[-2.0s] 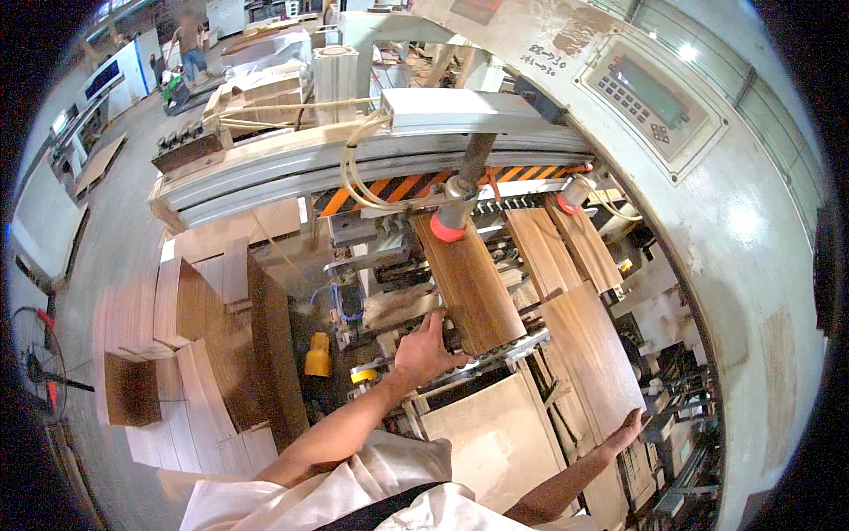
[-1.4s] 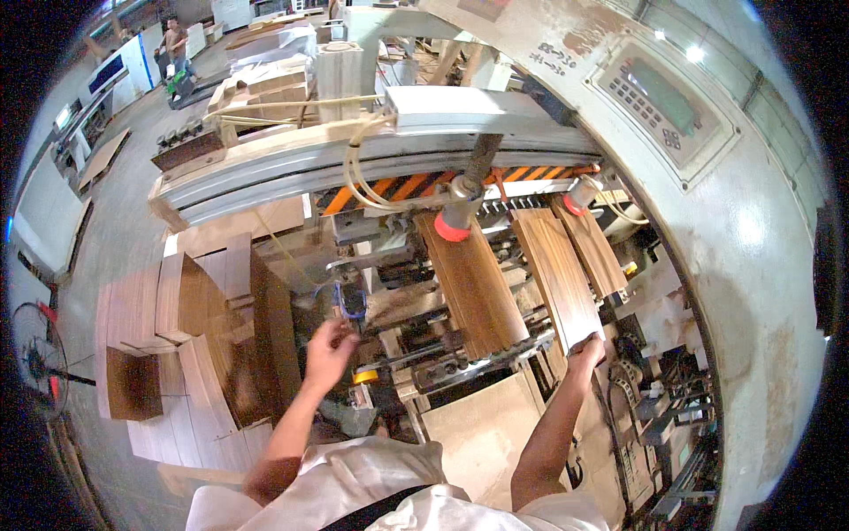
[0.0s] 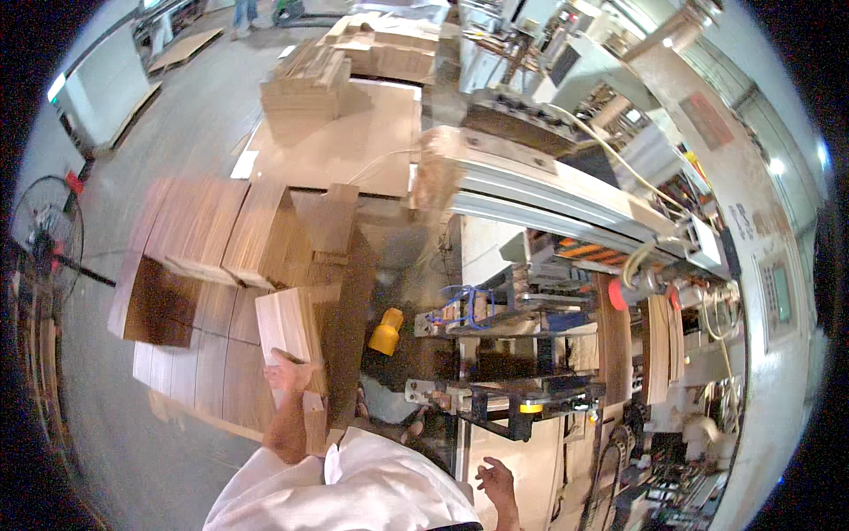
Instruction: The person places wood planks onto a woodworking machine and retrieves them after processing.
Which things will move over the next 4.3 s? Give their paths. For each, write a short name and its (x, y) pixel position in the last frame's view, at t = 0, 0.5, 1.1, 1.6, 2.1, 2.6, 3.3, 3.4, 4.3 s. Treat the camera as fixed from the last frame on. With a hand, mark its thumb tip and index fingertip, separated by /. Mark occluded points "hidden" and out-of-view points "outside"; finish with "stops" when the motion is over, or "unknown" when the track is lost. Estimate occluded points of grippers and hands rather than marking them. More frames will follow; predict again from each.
brown wood-grain plank: (288, 339) (403, 366) (622, 401) (632, 379) (630, 355) (630, 354) (627, 353) stops
left hand: (308, 369)/(270, 356) (389, 385)/(404, 363) (579, 389)/(573, 378) (606, 385)/(599, 343) (604, 346)/(587, 347) stops
right hand: (481, 469)/(484, 460) (486, 408)/(481, 397) (613, 454)/(611, 439) (624, 437)/(618, 429) (625, 411)/(624, 407) (625, 416)/(630, 408) (629, 421)/(628, 411) (628, 422)/(627, 412) (633, 430)/(627, 411)

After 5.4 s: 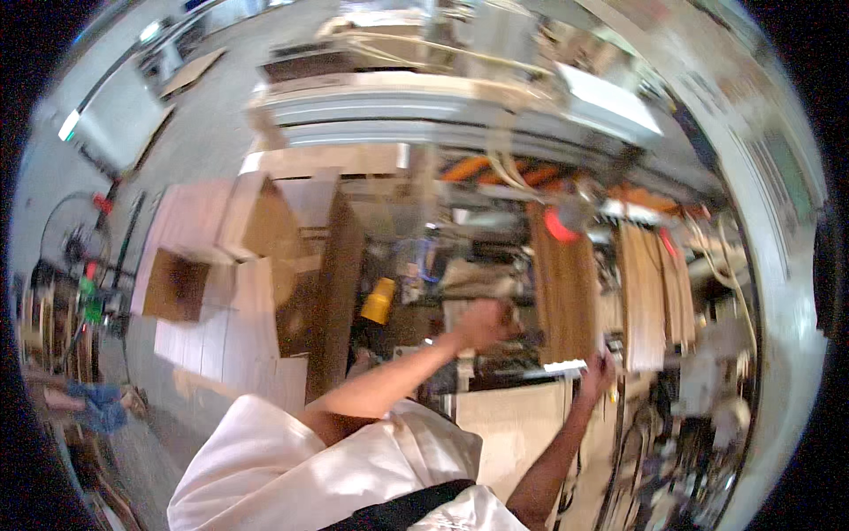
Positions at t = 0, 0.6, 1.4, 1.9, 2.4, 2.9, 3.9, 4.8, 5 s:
brown wood-grain plank: hidden hidden hidden hidden hidden hidden hidden (639, 414) (648, 396)
left hand: (515, 330)/(507, 313) (519, 349)/(513, 350) (520, 348)/(514, 351) (529, 339)/(526, 340) (536, 361)/(525, 322) (539, 363)/(539, 314) (546, 370)/(535, 310) (546, 364)/(519, 321) (544, 365)/(522, 316)
right hand: (595, 354)/(603, 350) (604, 358)/(611, 352) (529, 316)/(534, 310) (597, 347)/(600, 342) (603, 339)/(600, 331) (610, 338)/(606, 335) (610, 352)/(596, 343) (645, 487)/(644, 475) (653, 467)/(652, 454)

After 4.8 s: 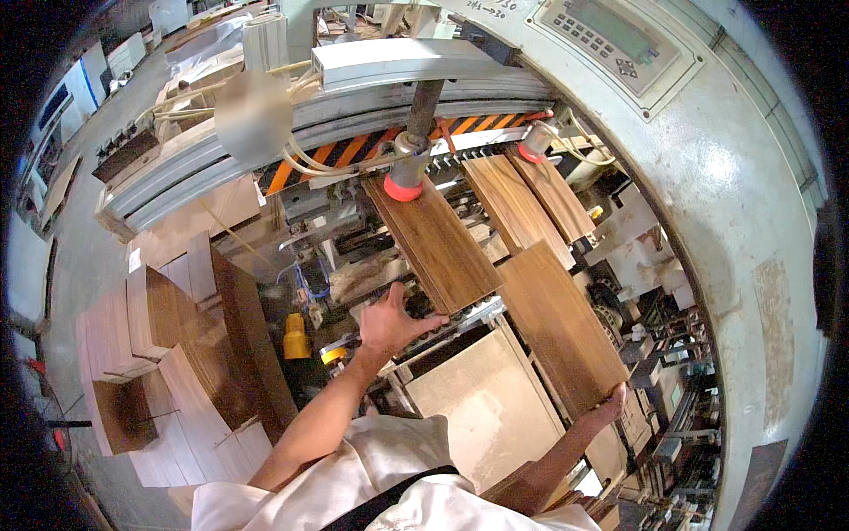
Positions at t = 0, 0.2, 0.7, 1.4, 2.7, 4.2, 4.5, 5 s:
brown wood-grain plank: (562, 325) (564, 304) (524, 221) stops
brown wood-grain plank: (199, 388) (199, 388) (199, 388) (189, 384) (243, 329) (439, 243) stops
left hand: (444, 322)/(401, 295) (445, 324)/(403, 290) (380, 323)/(366, 313) (233, 406)/(210, 413) (296, 424)/(298, 368) (418, 244)/(412, 252) (417, 246)/(411, 253) (416, 243)/(406, 257)
right hand: (623, 385)/(615, 375) (620, 364)/(612, 353) (580, 271)/(577, 276) (564, 293)/(558, 288) (338, 377)/(323, 367) (485, 320)/(501, 304) (493, 326)/(504, 307) (489, 334)/(497, 306)

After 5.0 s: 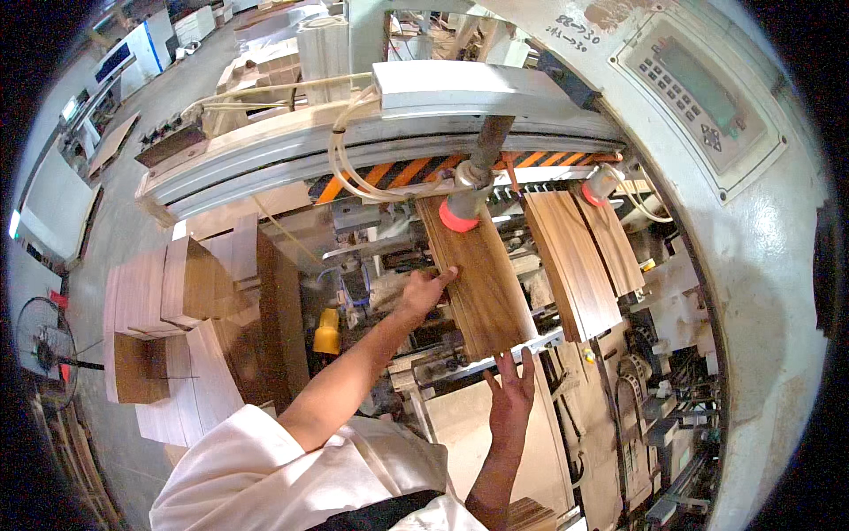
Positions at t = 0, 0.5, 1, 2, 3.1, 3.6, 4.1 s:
left hand: (458, 271)/(446, 282) (455, 269)/(448, 282) (444, 279)/(445, 285) (438, 354)/(439, 354) (396, 348)/(393, 308) (437, 345)/(417, 285) (439, 344)/(418, 285)
right hand: (510, 377)/(525, 347) (505, 381)/(521, 349) (521, 352)/(534, 338) (576, 335)/(580, 328) (502, 326)/(509, 321) (499, 320)/(496, 315) (478, 310)/(472, 313)

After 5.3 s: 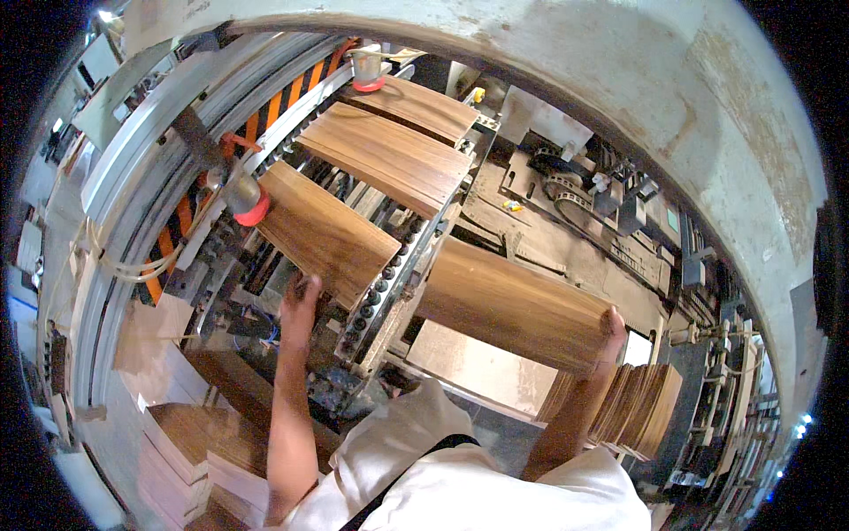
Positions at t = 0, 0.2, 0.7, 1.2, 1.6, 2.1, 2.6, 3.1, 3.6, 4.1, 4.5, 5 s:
brown wood-grain plank: (520, 305) (512, 265) (406, 165) (389, 147) stops
brown wood-grain plank: (237, 474) (237, 474) (237, 474) (237, 474) (236, 474) (231, 473) (200, 432) (346, 267) (327, 230) (304, 239) stops
left hand: (318, 277)/(305, 269) (309, 259)/(310, 264) (277, 326)/(282, 326) (278, 449)/(267, 460) (269, 467)/(255, 491) (236, 461)/(247, 465) (268, 459)/(263, 421) (290, 320)/(265, 303) (313, 248)/(314, 253) (290, 250)/(299, 255) (317, 258)/(317, 256) (315, 259)/(319, 257)
right hand: (614, 307)/(604, 312) (611, 290)/(598, 284) (514, 184)/(501, 182) (494, 165)/(493, 160) (467, 349)/(476, 348) (328, 436)/(340, 433) (278, 410)/(280, 403) (467, 321)/(466, 297) (394, 276)/(402, 253) (380, 288)/(392, 256) (397, 292)/(404, 265) (395, 299)/(399, 264)

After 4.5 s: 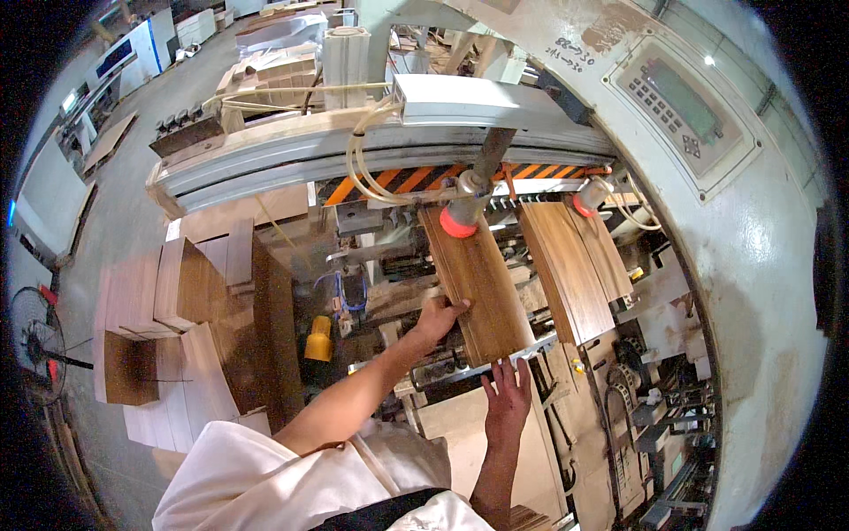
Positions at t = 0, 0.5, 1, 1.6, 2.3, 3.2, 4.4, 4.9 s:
left hand: (470, 301)/(465, 298) (466, 299)/(465, 299) (463, 298)/(460, 299) (449, 313)/(441, 310) (416, 363)/(421, 351) (415, 360)/(416, 348) (479, 366)/(474, 310) (473, 362)/(467, 303)
right hand: (515, 374)/(521, 357) (512, 377)/(520, 355) (511, 374)/(517, 350) (523, 344)/(531, 339) (531, 333)/(542, 336) (532, 260)/(531, 255) (518, 347)/(506, 340) (517, 339)/(510, 334)

